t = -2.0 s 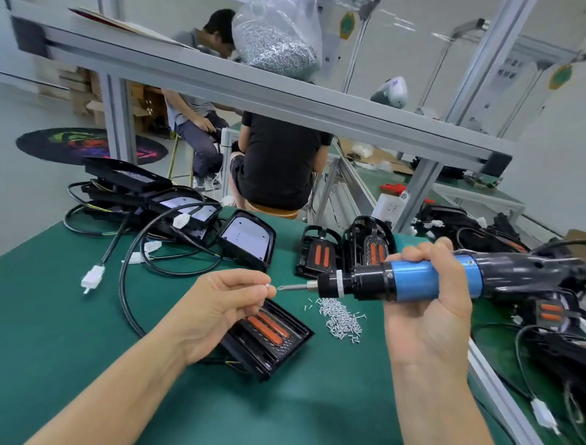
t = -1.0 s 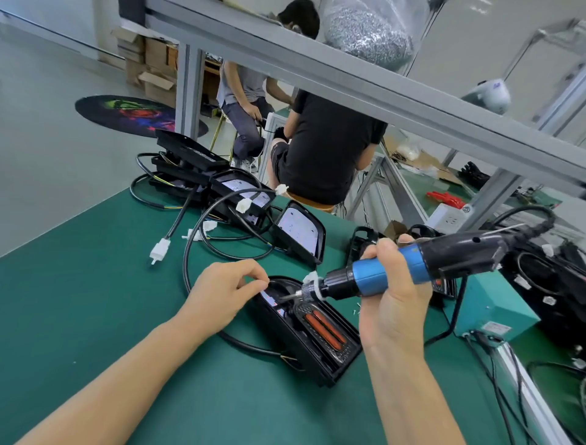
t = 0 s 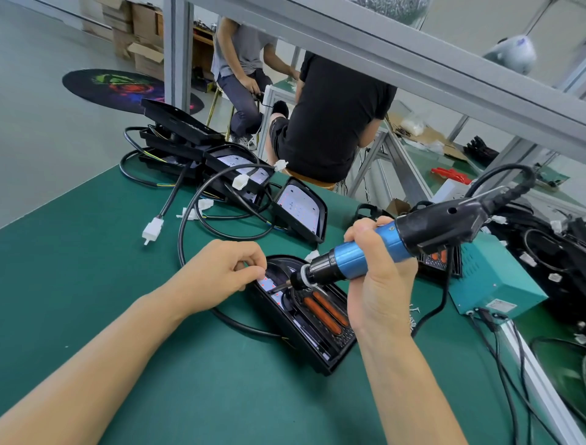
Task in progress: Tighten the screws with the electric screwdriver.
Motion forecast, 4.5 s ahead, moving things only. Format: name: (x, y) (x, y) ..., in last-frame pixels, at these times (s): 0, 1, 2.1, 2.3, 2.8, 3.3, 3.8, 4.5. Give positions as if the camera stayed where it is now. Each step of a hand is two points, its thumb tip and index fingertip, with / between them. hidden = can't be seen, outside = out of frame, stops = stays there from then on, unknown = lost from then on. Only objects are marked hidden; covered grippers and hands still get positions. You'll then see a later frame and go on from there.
blue and black electric screwdriver: (374, 250) (553, 323) (579, 352) outside outside outside (535, 337) (485, 356)
assembled black lamp with orange strips and cable: (304, 310) (321, 311) (335, 314) (335, 314) (335, 314) (335, 314) (328, 315) (309, 317)
small silver screw: hidden hidden hidden (395, 301) (392, 286) (384, 289) (346, 343) (320, 378)
left hand: (262, 273)/(261, 278) (311, 258)/(316, 260) (361, 297)/(369, 306) (394, 297)/(399, 300) (388, 291)/(395, 293) (384, 281)/(388, 290) (321, 323)/(317, 333) (293, 364)/(305, 349)
right hand: (349, 226)/(374, 227) (522, 277)/(554, 288) (538, 306)/(566, 317) (552, 305)/(583, 319) (579, 279)/outside (557, 277)/(582, 290) (477, 286)/(499, 278) (412, 298)/(444, 278)

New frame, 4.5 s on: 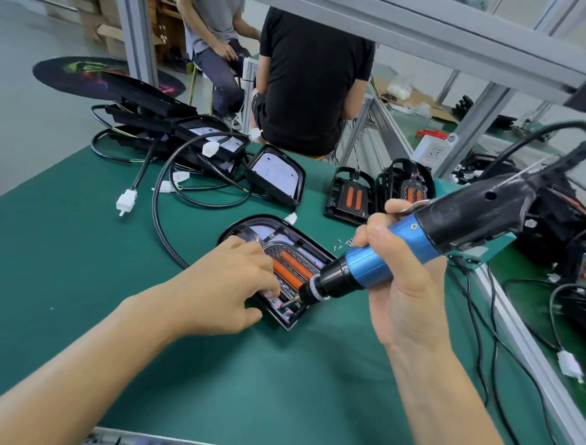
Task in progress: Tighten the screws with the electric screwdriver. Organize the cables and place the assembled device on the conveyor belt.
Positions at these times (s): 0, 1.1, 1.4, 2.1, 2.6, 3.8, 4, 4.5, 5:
blue and black electric screwdriver: (394, 250) (370, 248) (389, 251) (486, 290) (440, 293) stops
assembled black lamp with orange strips and cable: (279, 266) (271, 268) (273, 267) (280, 268) (280, 268) (270, 270) (272, 270) (260, 274) (233, 290)
left hand: (268, 310)/(280, 297) (262, 308)/(262, 300) (264, 306)/(264, 299) (255, 310)/(269, 297) (253, 309)/(267, 295) (180, 184)/(159, 166) (181, 180)/(187, 177) (219, 153)/(222, 146) (223, 208)/(225, 210)
right hand: (361, 230)/(388, 208) (341, 226)/(359, 225) (361, 225)/(389, 205) (449, 266)/(473, 257) (416, 283)/(442, 282) (280, 273)/(301, 265) (279, 274)/(303, 264) (274, 284)/(296, 253) (255, 297)/(273, 253)

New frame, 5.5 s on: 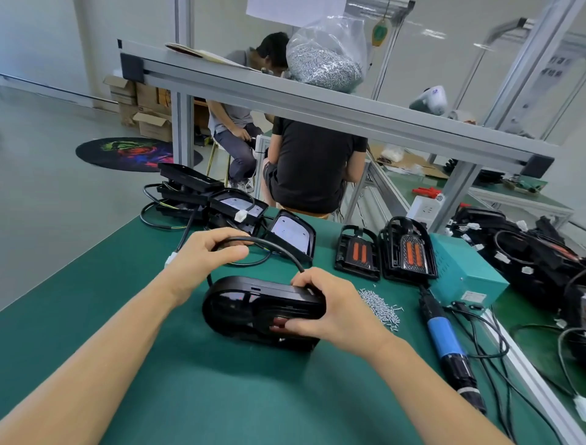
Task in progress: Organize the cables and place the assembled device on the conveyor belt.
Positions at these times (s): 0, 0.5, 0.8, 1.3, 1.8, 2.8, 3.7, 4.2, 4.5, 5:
assembled black lamp with orange strips and cable: (263, 313) (289, 258) (319, 230) (353, 239) (418, 271) outside outside outside outside outside
left hand: (252, 253)/(256, 242) (261, 292)/(262, 259) (303, 259)/(310, 243) (337, 241)/(340, 227) (377, 256)/(390, 246) outside outside outside outside outside
right hand: (284, 324)/(293, 292) (304, 268)/(320, 251) (337, 243)/(354, 233) (371, 256)/(366, 246) (433, 298)/(464, 271) outside outside outside outside outside

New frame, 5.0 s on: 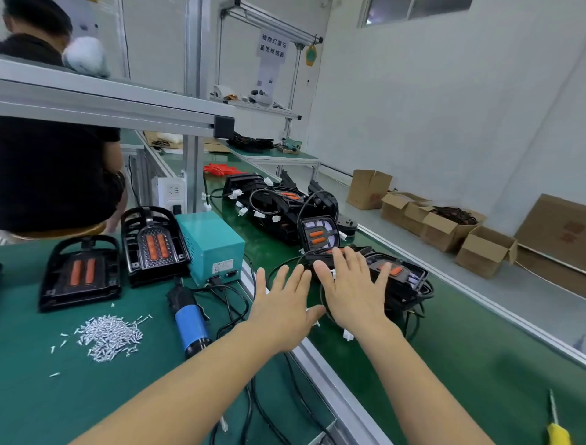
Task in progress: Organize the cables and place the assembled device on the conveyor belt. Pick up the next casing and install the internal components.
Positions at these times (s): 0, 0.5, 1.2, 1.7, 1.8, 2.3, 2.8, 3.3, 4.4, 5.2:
left hand: (321, 300)/(306, 264) (185, 341)/(175, 297) outside outside outside outside outside outside outside outside
right hand: (321, 260)/(336, 243) (185, 312)/(208, 281) outside outside outside (4, 386)/(5, 394) outside outside outside outside

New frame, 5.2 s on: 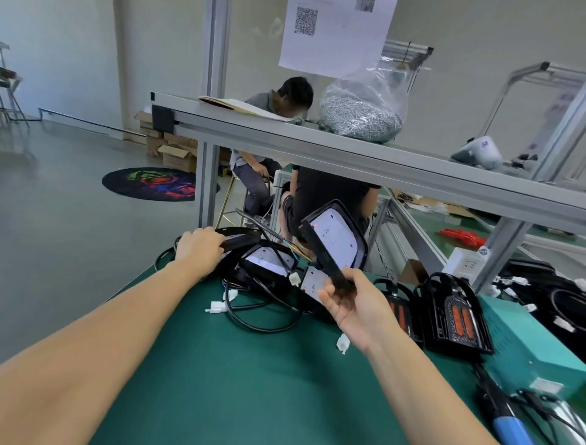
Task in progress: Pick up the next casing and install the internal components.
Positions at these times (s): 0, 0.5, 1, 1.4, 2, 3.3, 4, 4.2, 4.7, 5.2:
black casing with white LED board and cable: (333, 242) (333, 317) (337, 391) (335, 405) (330, 407) (324, 396) (306, 395) (316, 387) (322, 386) (320, 394)
black casing with white LED board and cable: (229, 241) (217, 244) stops
black insert frame with orange strips: (457, 314) (457, 314) (457, 314) (457, 314) (457, 314) (453, 308) (345, 363) (341, 386) (339, 392) (330, 402)
left hand: (221, 245)/(224, 238) (228, 260)/(239, 250) (180, 330)/(197, 338) (282, 349)/(284, 346) (295, 345)/(316, 356) (280, 338)/(307, 350) (271, 333)/(305, 341) (271, 332)/(312, 345) (288, 340)/(314, 346) (289, 343)/(315, 350)
right hand: (337, 271)/(331, 275) (354, 354)/(355, 366) (372, 410)/(379, 431) (375, 421)/(386, 441) (374, 405)/(389, 434) (442, 330)/(440, 329) (356, 431)/(344, 411) outside/(331, 442) outside outside/(348, 396)

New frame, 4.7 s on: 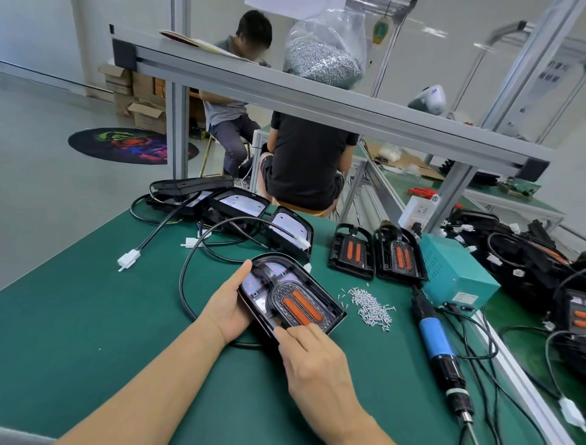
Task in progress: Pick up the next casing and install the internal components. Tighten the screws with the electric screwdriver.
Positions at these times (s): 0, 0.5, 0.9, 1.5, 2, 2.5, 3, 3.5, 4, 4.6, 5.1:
blue and black electric screwdriver: (435, 337) (435, 337) (435, 337) (435, 337) (436, 338) (428, 333) (427, 332) (427, 334) (430, 333) (477, 256) (437, 239)
black casing with white LED board and cable: (284, 301) (282, 307) (283, 307) (285, 312) (286, 314) (294, 320) stops
black insert frame with orange strips: (294, 298) (288, 306) (291, 307) (289, 313) (290, 315) (301, 322) stops
small silver screw: hidden hidden hidden hidden hidden hidden hidden hidden (326, 264) (304, 273) (307, 275)
left hand: (253, 261)/(277, 268) (255, 265)/(277, 271) (252, 274)/(261, 264) (248, 288)/(259, 276) (262, 273)/(268, 256) (344, 289)/(351, 292) (336, 294)/(341, 299) (342, 296)/(343, 294) (319, 267)/(325, 263) (298, 275)/(299, 268) (306, 280)/(311, 277)
right hand: (286, 339)/(278, 331) (302, 330)/(300, 299) (303, 335)/(302, 298) (370, 315)/(376, 289) (419, 336)/(442, 333) (413, 327)/(432, 316) (414, 324)/(431, 317) (412, 324)/(431, 316) (416, 336)/(431, 328) (460, 226)/(467, 217) (425, 210)/(444, 201)

